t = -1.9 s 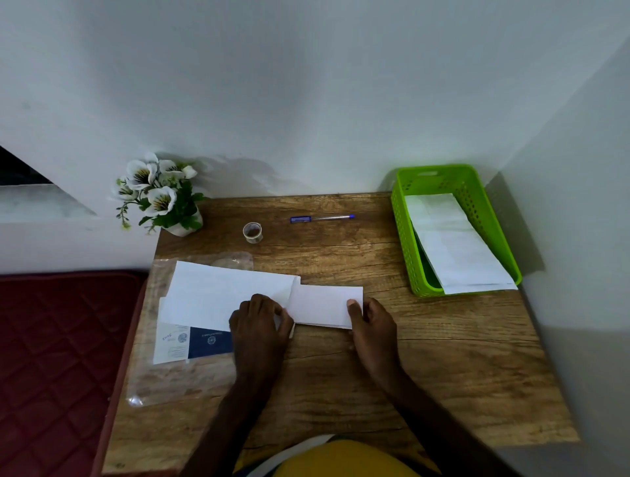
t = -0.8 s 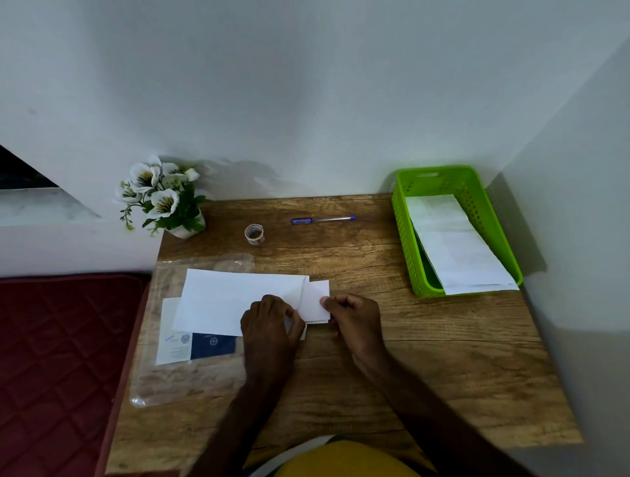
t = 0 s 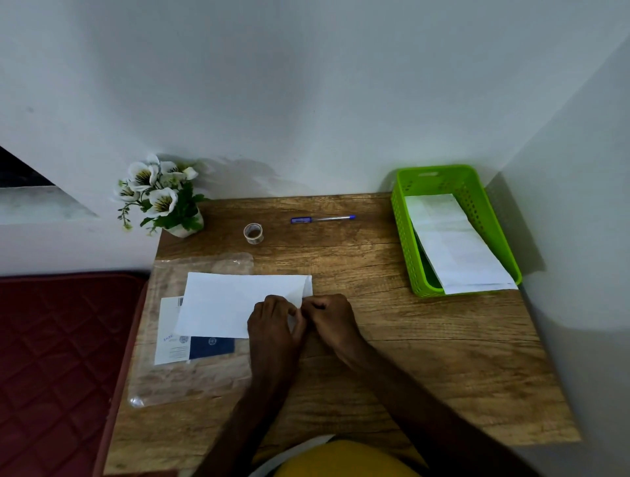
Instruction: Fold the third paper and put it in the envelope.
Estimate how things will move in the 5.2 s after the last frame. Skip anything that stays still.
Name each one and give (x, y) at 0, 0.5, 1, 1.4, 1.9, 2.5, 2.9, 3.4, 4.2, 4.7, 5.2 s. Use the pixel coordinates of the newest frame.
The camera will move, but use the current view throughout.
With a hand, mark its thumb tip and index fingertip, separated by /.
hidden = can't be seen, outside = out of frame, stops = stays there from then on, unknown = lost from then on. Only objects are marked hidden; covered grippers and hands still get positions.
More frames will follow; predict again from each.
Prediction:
white envelope: (246, 305) (263, 304) (263, 305) (262, 304) (262, 305) (261, 305) (261, 306) (262, 305) (263, 307) (261, 300) (304, 311)
left hand: (299, 313)/(293, 315) (315, 315)/(308, 314) (314, 322)/(311, 315) (318, 336)/(319, 322) (321, 345)/(323, 326) (324, 347)/(323, 324) (324, 353)/(323, 333) (318, 300)/(314, 282) (325, 274)/(329, 279) (320, 256)/(315, 258) (294, 232)/(296, 234)
right hand: (302, 306)/(294, 312) (338, 307)/(335, 297) (327, 313)/(324, 298) (325, 314)/(320, 302) (323, 292)/(337, 295) (323, 301)/(340, 303) (328, 274)/(338, 286) (324, 319)/(335, 320) (325, 277)/(321, 278) (321, 301)/(319, 308) (355, 259)/(351, 262)

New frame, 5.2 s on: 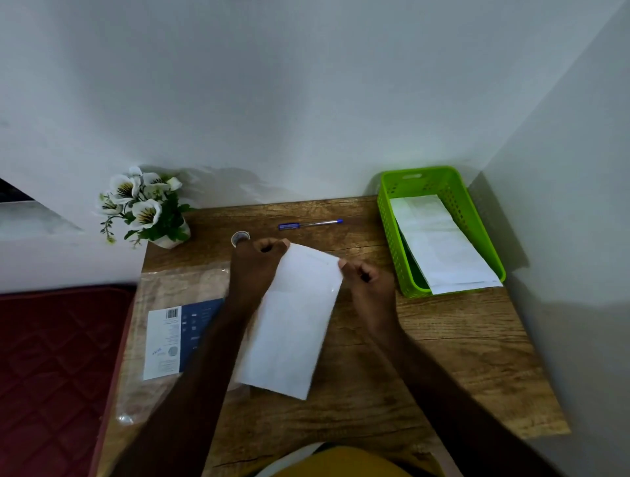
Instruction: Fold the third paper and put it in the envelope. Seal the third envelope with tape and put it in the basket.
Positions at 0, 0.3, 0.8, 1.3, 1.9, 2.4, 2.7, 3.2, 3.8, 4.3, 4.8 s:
white envelope: (292, 319) (323, 328) (316, 332) stops
small tape roll: (240, 238) (240, 238) (240, 238) (240, 238) (245, 241) (291, 265) (310, 281) (306, 291) (306, 296) (301, 296) (301, 300)
left hand: (282, 239)/(284, 241) (277, 267)/(280, 272) (281, 269)/(279, 271) (259, 255)/(252, 253) (252, 248)/(238, 246) (283, 268)/(289, 265) (299, 284)/(306, 278) (297, 287)/(305, 284) (298, 293)/(302, 291) (304, 293)/(292, 278) (298, 295)/(298, 283)
right hand: (343, 263)/(340, 267) (338, 256)/(337, 266) (337, 267)/(338, 269) (338, 266)/(335, 261) (342, 265)/(338, 262) (323, 262)/(323, 256) (309, 286)/(316, 265) (312, 294)/(315, 280) (317, 291)/(313, 288) (313, 292)/(318, 297) (311, 299)/(317, 304)

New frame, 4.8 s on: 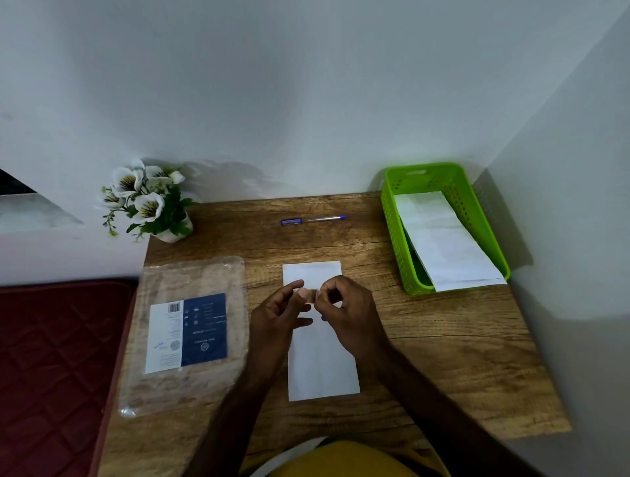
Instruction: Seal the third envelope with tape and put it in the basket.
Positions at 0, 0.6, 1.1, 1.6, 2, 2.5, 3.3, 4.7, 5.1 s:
small tape roll: (304, 295) (296, 289) (297, 291) (296, 294) (295, 297) (291, 297) (295, 298) (253, 230) (253, 230)
left hand: (301, 290)/(301, 279) (291, 286)/(287, 272) (299, 289)/(288, 271) (295, 287)/(296, 277) (289, 290)/(299, 282) (279, 291)/(300, 287) (284, 289)/(295, 283) (256, 242)/(242, 220) (312, 300)/(299, 281)
right hand: (314, 294)/(320, 300) (315, 288)/(312, 287) (312, 291)/(310, 294) (312, 289)/(311, 292) (314, 296)/(312, 297) (315, 299)/(314, 300) (315, 295)/(313, 299) (345, 296)/(337, 299) (336, 296)/(334, 296)

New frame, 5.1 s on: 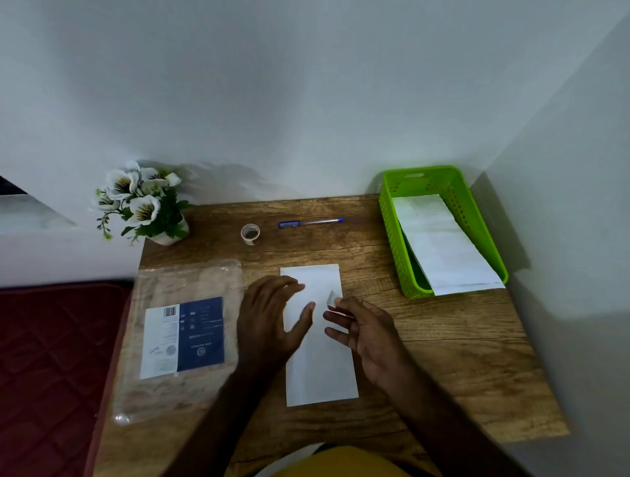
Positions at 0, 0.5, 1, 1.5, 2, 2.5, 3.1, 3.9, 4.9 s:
small piece of printed tape: (334, 299) (332, 300) (319, 292) (323, 295) (325, 292) (328, 296) (333, 274) stops
left hand: (310, 305)/(297, 285) (327, 309)/(319, 298) (312, 288)/(311, 285) (311, 290)/(314, 287) (311, 288)/(316, 284) (306, 274)/(307, 274) (318, 269)/(322, 266) (326, 268)/(323, 267) (328, 267)/(324, 266)
right hand: (334, 300)/(332, 300) (335, 300)/(326, 300) (336, 293)/(333, 296) (328, 298)/(328, 301) (333, 286)/(326, 299) (330, 296)/(328, 299) (334, 277)/(333, 285) (334, 275)/(333, 284) (328, 274)/(334, 290)

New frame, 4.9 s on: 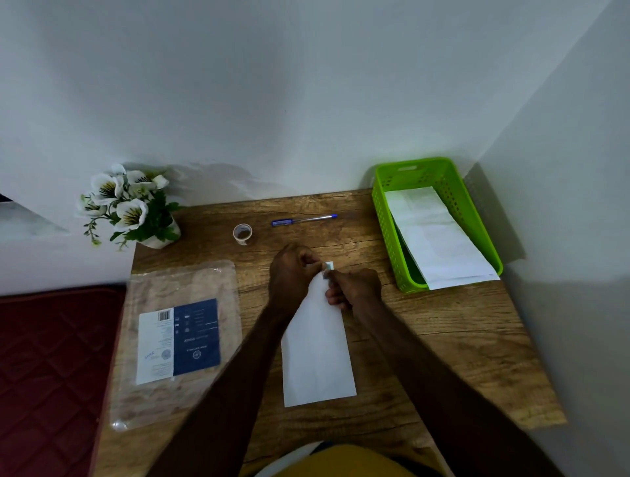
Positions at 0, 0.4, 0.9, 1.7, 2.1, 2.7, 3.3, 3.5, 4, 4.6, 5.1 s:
white envelope: (314, 331) (314, 331) (314, 331) (314, 331) (314, 331) (314, 331) (311, 333) (313, 328) (320, 311) (334, 293) (468, 162)
small piece of printed tape: (327, 270) (327, 271) (327, 269) (327, 270) (326, 272) (326, 272) (324, 272) (329, 268) (332, 242) (342, 225) hidden
left hand: (323, 264)/(318, 264) (320, 262)/(317, 260) (320, 264)/(316, 262) (321, 266)/(316, 262) (315, 263)/(315, 260) (296, 269)/(277, 259) (291, 266)/(283, 267) (293, 261)/(289, 263) (287, 244)/(287, 246) (281, 238)/(291, 240) (277, 257)/(291, 261)
right hand: (323, 272)/(329, 288) (324, 267)/(333, 292) (325, 276)/(337, 295) (324, 273)/(338, 296) (332, 287)/(337, 297) (334, 347)/(356, 355) (334, 346)/(357, 353) (334, 337)/(350, 342) (336, 329)/(334, 319) (357, 313)/(352, 301) (504, 234)/(498, 192)

